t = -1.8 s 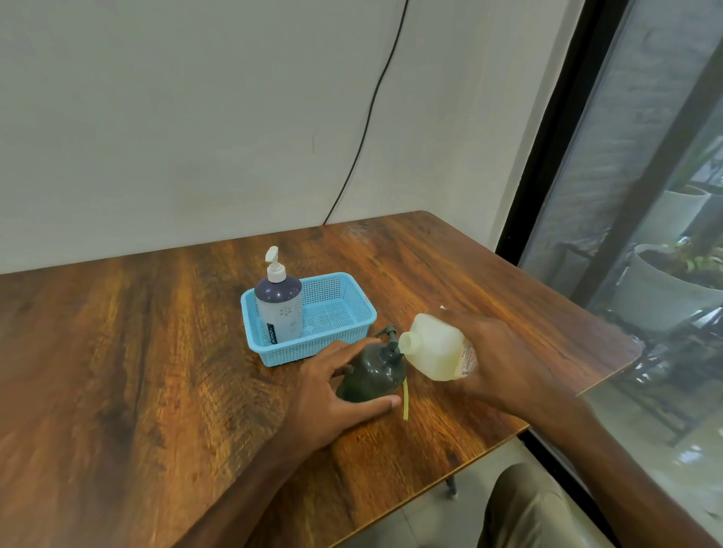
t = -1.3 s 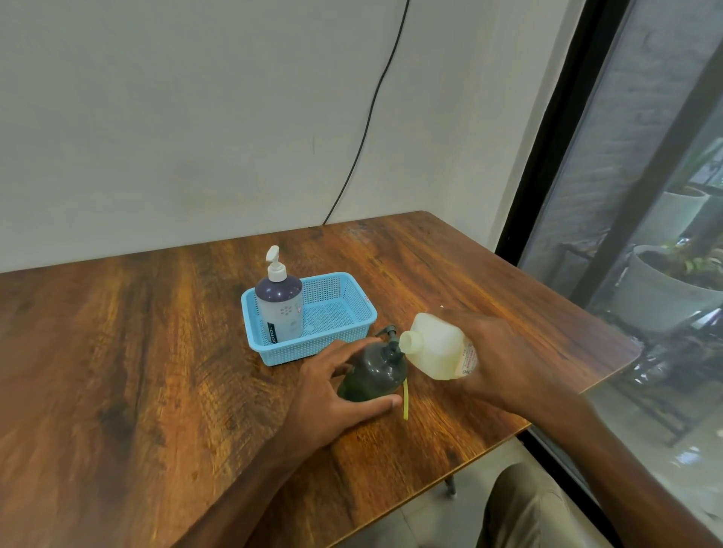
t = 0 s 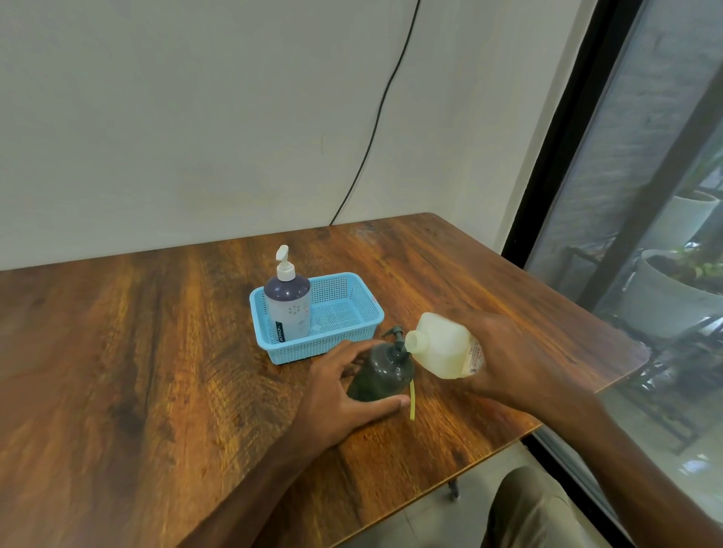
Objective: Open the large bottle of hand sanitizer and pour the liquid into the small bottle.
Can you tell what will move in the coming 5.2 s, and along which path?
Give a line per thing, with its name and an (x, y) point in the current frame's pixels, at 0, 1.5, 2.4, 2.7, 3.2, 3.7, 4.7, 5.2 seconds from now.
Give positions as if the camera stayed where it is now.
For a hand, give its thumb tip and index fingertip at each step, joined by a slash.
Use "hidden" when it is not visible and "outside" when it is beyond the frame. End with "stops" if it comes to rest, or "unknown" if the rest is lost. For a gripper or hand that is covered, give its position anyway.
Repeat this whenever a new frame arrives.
right hand: (442, 377)/(437, 317) (441, 370)/(431, 308) stops

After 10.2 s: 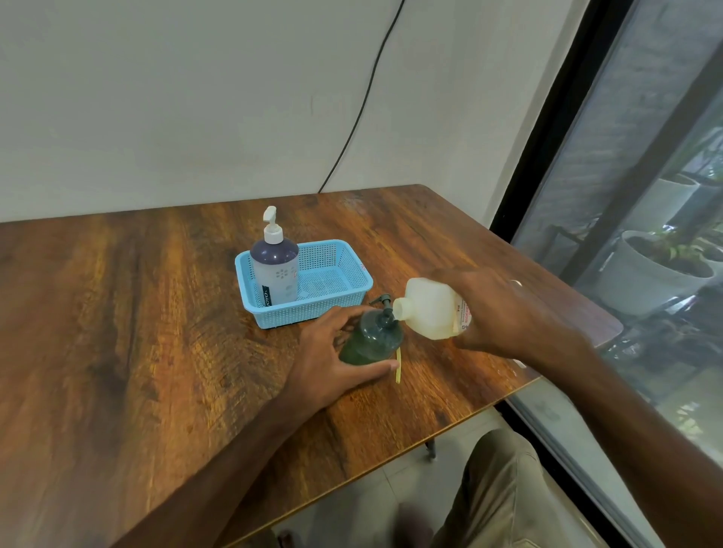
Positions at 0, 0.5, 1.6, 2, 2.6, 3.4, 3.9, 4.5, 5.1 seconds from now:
large translucent sanitizer bottle: (436, 308) (436, 309) (436, 309) (436, 308) (436, 309) (436, 309) (436, 310) (439, 323) (457, 318)
left hand: (394, 365)/(374, 307) (394, 365)/(373, 307) (393, 366)/(372, 309) (393, 365)/(373, 307) (394, 366)/(373, 307) (393, 364)/(372, 305) (394, 365)/(373, 305) (393, 360)/(368, 306) (386, 354)/(358, 305)
right hand: (437, 335)/(420, 273) (443, 333)/(422, 273) (443, 335)/(423, 275) (444, 334)/(422, 273) (442, 332)/(423, 271) (446, 332)/(425, 272) (445, 332)/(424, 271) (428, 355)/(437, 292) (429, 334)/(463, 296)

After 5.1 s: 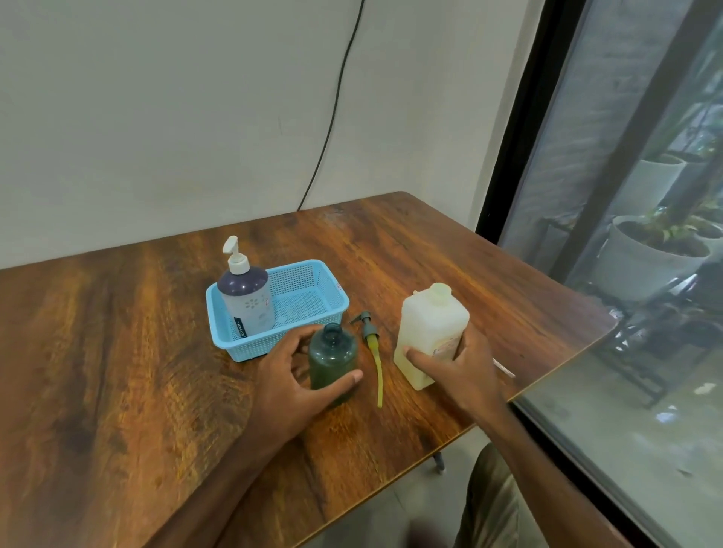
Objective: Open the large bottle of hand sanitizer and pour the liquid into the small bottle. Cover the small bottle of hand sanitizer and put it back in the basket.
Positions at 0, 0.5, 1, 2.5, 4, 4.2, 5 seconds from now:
green pump with yellow tube: (372, 339) (372, 339) (365, 341) (332, 243) (337, 324) (338, 322) (342, 327)
right hand: (406, 353)/(441, 309) (423, 377)/(456, 333) (367, 377)/(358, 333) (331, 253)/(338, 214) (324, 345)/(343, 315) (329, 341)/(341, 306) (326, 345)/(341, 306)

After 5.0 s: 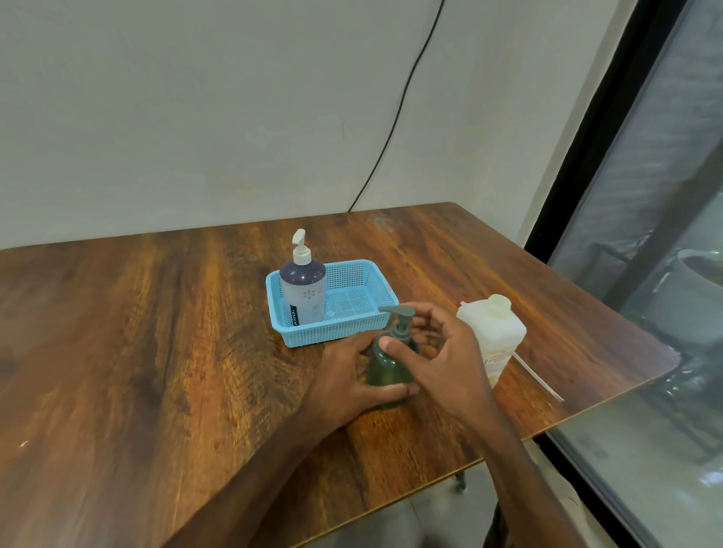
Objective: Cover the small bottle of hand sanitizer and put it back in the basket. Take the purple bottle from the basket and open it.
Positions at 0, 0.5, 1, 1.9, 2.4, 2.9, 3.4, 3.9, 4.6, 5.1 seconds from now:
small green bottle: (390, 367) (389, 368) (389, 367) (387, 367) (391, 368) (387, 299) (354, 287) (358, 281) stops
green pump with yellow tube: (401, 325) (400, 325) (397, 323) (400, 325) (401, 328) (399, 253) (359, 252) stops
purple bottle with white label: (304, 292) (304, 292) (304, 292) (304, 292) (304, 292) (304, 292) (304, 292) (304, 292) (304, 292) (319, 269)
white pump with tube: (302, 251) (302, 251) (302, 251) (302, 251) (302, 251) (302, 251) (302, 251) (302, 251) (302, 251) (319, 225)
left hand: (413, 381)/(397, 329) (413, 383)/(399, 330) (411, 385)/(400, 335) (411, 385)/(403, 337) (351, 330)/(353, 309) (338, 337)/(335, 319) (328, 340)/(329, 322) (337, 331)/(318, 314) (339, 332)/(271, 293) (344, 318)/(271, 280)
right hand: (384, 340)/(400, 306) (387, 339)/(400, 304) (387, 338)/(396, 308) (392, 343)/(410, 313) (370, 376)/(405, 325) (362, 300)/(395, 262) (333, 284)/(358, 265) (351, 270)/(381, 240) (281, 300)/(323, 256) (300, 272)/(331, 235)

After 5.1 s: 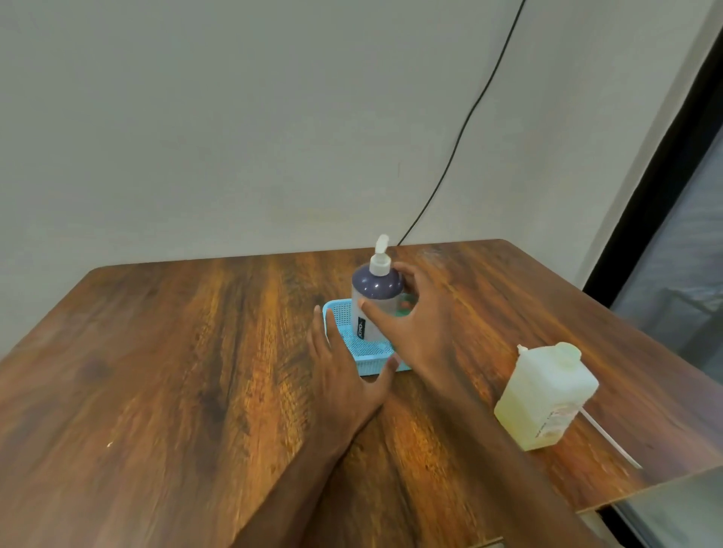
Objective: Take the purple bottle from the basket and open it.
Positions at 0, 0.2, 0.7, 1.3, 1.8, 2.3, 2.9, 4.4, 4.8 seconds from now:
purple bottle with white label: (376, 302) (415, 328) (456, 420) (456, 408) (461, 414) (457, 407) (455, 407) (451, 406) (450, 405)
white pump with tube: (380, 260) (421, 277) (461, 372) (462, 353) (461, 350) (463, 351) (467, 350) (463, 294) (467, 293)
left hand: (398, 352)/(329, 308) (407, 362)/(366, 309) (447, 390)/(463, 368) (470, 364)/(475, 355) (507, 348)/(475, 349) (484, 372)/(454, 351) (478, 369)/(459, 349) (483, 300)/(465, 291) (490, 294)/(466, 287)
right hand: (359, 304)/(390, 270) (402, 333)/(435, 288) (438, 436)/(466, 379) (439, 423)/(458, 373) (434, 420)/(462, 375) (435, 421)/(461, 370) (435, 420)/(463, 368) (435, 424)/(459, 374) (435, 424)/(458, 374)

